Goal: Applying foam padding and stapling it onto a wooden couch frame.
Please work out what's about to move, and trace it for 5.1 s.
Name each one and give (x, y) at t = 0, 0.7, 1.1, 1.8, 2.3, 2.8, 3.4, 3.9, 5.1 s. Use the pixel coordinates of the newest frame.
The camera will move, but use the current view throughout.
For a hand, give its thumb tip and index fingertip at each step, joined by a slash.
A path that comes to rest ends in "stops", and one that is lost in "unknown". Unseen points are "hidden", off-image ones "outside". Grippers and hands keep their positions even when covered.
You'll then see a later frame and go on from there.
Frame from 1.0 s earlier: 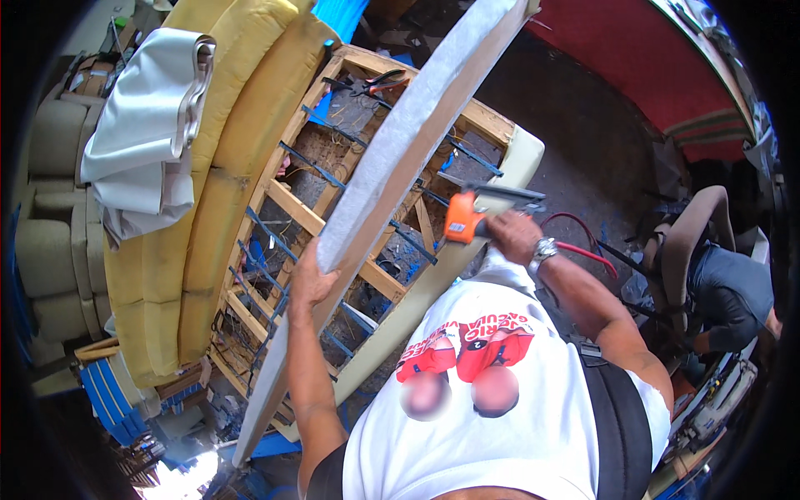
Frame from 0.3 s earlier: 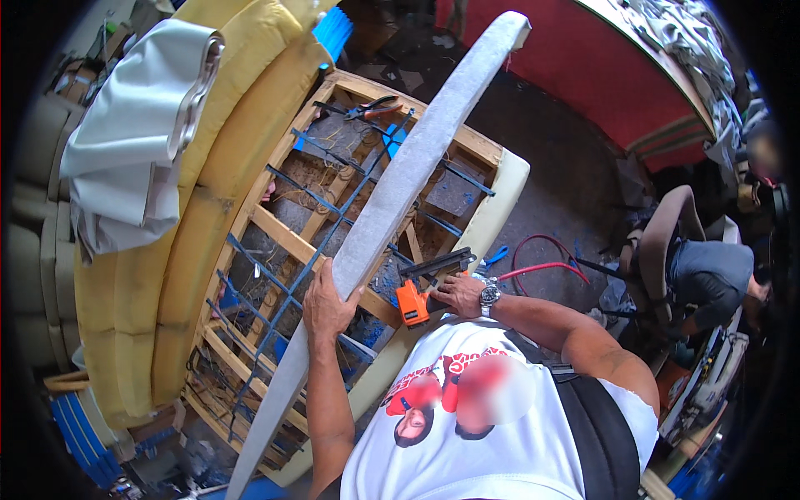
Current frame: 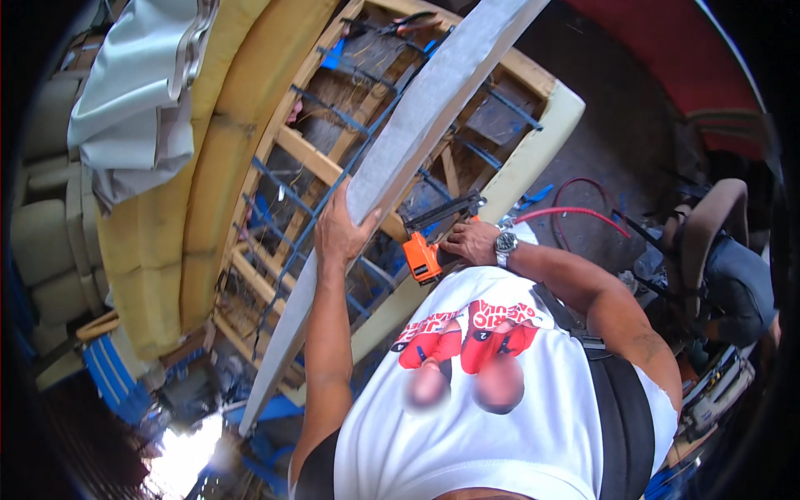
long grey fabric-covered wooden board: (379, 187) (396, 163) (434, 113) (421, 144) (409, 110) (413, 132) (432, 142) (419, 124) (404, 136)
orange pneumatic staple gun: (434, 247) (417, 254) stops
left hand: (376, 214)/(345, 181) (389, 204)/(360, 161) (457, 120)/(447, 65) (404, 120)/(430, 121) (421, 92)/(427, 60) (462, 119)/(452, 60) (407, 123)/(430, 122) (406, 101)/(424, 93) (386, 153)/(378, 125)
right hand: (461, 263)/(443, 245) (492, 76)/(482, 77) (487, 52)/(493, 73) (461, 85)/(473, 95) (451, 85)/(451, 92) (462, 89)/(460, 92) (490, 107)/(476, 109) (467, 101)/(458, 110) (460, 89)/(451, 101)

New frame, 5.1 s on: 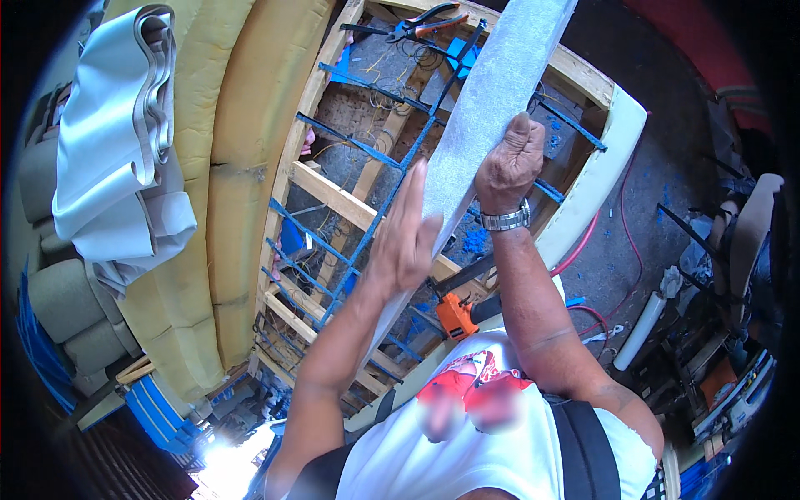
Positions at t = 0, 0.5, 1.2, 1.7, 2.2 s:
long grey fabric-covered wooden board: (452, 187) (452, 160) (460, 180) (454, 205) (450, 217)
left hand: (433, 216)/(415, 169) (473, 51)/(492, 53) (477, 124)/(498, 76) (456, 121)/(475, 74) (463, 128)/(484, 74)
right hand: (520, 120)/(505, 131) (500, 117)/(491, 129) (497, 117)/(487, 127) (479, 308)/(480, 286) (501, 325)/(502, 302)

